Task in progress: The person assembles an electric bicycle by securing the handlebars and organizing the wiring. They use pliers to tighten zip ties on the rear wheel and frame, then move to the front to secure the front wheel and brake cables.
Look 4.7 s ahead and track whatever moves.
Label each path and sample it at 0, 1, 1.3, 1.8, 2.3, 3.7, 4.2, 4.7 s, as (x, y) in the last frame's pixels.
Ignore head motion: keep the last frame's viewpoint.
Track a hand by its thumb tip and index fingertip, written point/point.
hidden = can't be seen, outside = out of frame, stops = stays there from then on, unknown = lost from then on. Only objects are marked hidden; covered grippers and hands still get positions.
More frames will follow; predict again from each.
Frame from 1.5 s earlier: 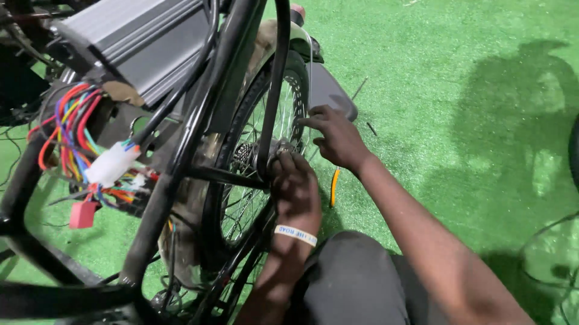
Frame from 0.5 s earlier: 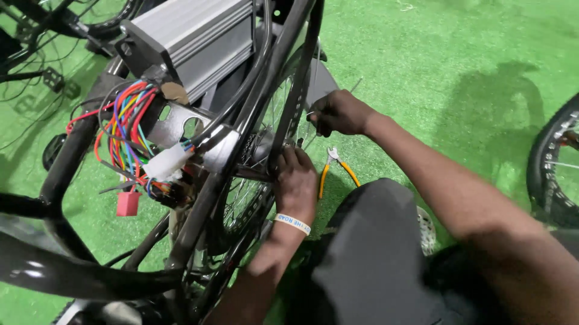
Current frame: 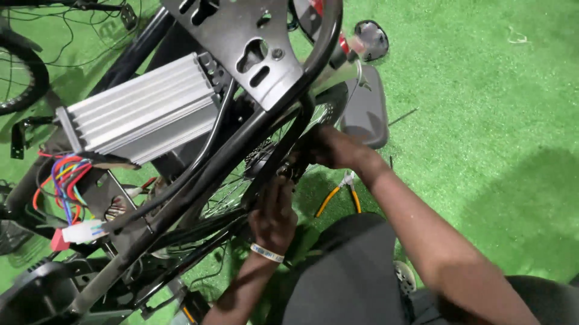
folding hex key tool: (312, 142) (299, 163) (308, 164) (304, 172) (310, 168) (322, 169) (319, 166) (312, 173)
left hand: (281, 199)/(292, 180) (290, 203)/(288, 189) (290, 202)/(288, 189) (290, 199)/(290, 185) (306, 188)/(296, 168) (303, 155)/(308, 147) (295, 152)/(301, 152) (308, 163)/(298, 155)
right hand: (335, 137)/(320, 140) (292, 169)/(286, 170) (293, 165)/(291, 166) (292, 171)/(294, 174) (306, 165)/(294, 163) (310, 165)/(309, 164) (315, 165)/(311, 168) (304, 173)/(304, 168)

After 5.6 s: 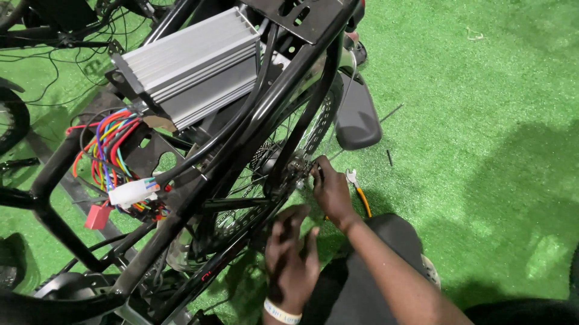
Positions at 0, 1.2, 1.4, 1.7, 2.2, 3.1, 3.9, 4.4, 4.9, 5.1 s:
folding hex key tool: (318, 172) (325, 171) (321, 172) (329, 198) hidden hidden hidden hidden hidden hidden
black brake cable with bare wire end: hidden (267, 216) (269, 216) (258, 219) (250, 253) (250, 265) outside (197, 310) (218, 287) (219, 287)
left hand: (314, 230)/(304, 205) (274, 208)/(272, 216) (277, 207)/(276, 217) (278, 208)/(273, 211) outside (225, 304)/(223, 294) outside outside outside outside
right hand: (313, 169)/(312, 168) (317, 169)/(317, 174) (320, 169)/(319, 172) (314, 188)/(320, 190) (240, 265)/(240, 257) (236, 276)/(240, 272) outside outside (284, 269)/(286, 261) (226, 284)/(220, 282)

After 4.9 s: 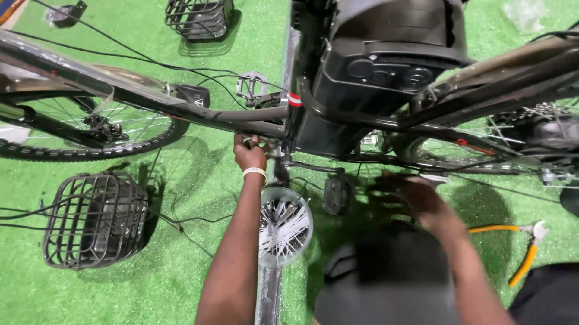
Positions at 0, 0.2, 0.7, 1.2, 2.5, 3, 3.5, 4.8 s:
black brake cable with bare wire end: (389, 163) (396, 166) (384, 162) (377, 167) (437, 161) outside outside outside
left hand: (255, 140)/(251, 133) (253, 136)/(246, 130) (254, 132)/(251, 127) (266, 137)/(259, 134) (272, 131)/(278, 140) (470, 167)/(472, 160) (481, 166)/(488, 170) (484, 161)/(490, 162)
right hand: (412, 207)/(414, 203) (396, 168)/(388, 161) (354, 156)/(355, 160) (357, 161)/(370, 156) (432, 161)/(436, 162) outside/(565, 169) outside outside

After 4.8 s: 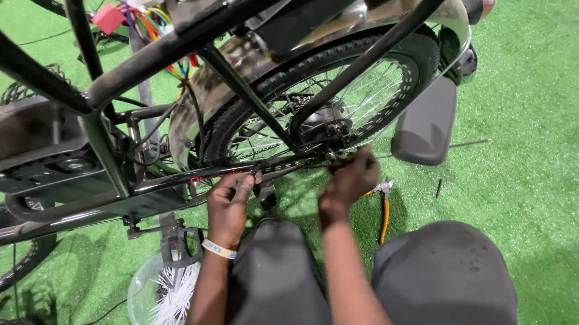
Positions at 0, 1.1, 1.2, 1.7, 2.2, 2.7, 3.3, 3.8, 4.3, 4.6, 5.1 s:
folding hex key tool: (342, 159) (283, 189) (278, 192) (319, 159) (368, 119) (380, 133) (385, 136) (385, 140) (303, 200) (249, 234) (191, 271)
black brake cable with bare wire end: (253, 176) (249, 188) (256, 187) (256, 180) (270, 177) stops
left hand: (251, 178)/(258, 176) (238, 198)/(244, 194) (237, 200)/(240, 194) (228, 198)/(232, 190) (256, 182)/(258, 186) (325, 144)/(309, 161) (326, 139)/(305, 158) (297, 165)/(273, 176) (199, 236)/(195, 230) (169, 288)/(162, 291) (170, 310)/(159, 306)
right hand: (367, 144)/(358, 154) (264, 198)/(284, 197) (260, 195)/(270, 185) (275, 190)/(276, 188) (364, 133)/(356, 126) (365, 131)/(371, 134) (368, 142)/(372, 132) (374, 152)/(376, 150) (293, 215)/(298, 209) (242, 261)/(238, 253) (196, 269)/(198, 262)

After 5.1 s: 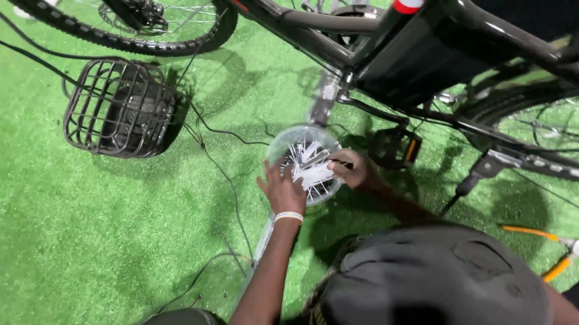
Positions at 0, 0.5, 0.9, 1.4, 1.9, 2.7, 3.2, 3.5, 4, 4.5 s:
folding hex key tool: (326, 160) (386, 161) (540, 166) outside outside outside outside outside outside outside
left hand: (302, 181)/(294, 169) (328, 149)/(329, 148) (528, 148)/(532, 139) outside outside outside outside outside outside outside
right hand: (334, 163)/(334, 156) (360, 194)/(353, 181) (563, 137)/(529, 134) outside outside outside outside outside outside outside

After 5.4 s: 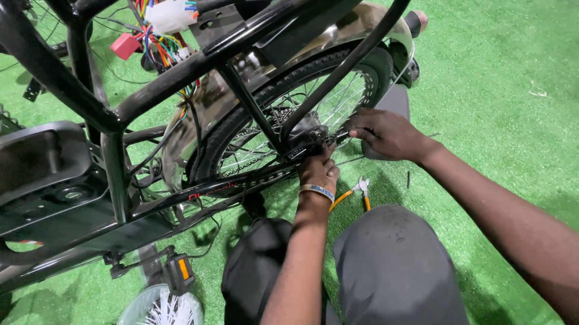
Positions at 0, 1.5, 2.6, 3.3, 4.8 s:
folding hex key tool: (355, 133) (363, 123) (362, 124) (367, 122) (359, 117)
right hand: (350, 133)/(348, 132) (365, 131)/(369, 117) (363, 135)/(362, 121) (365, 132)/(368, 120) (355, 127)/(363, 120)

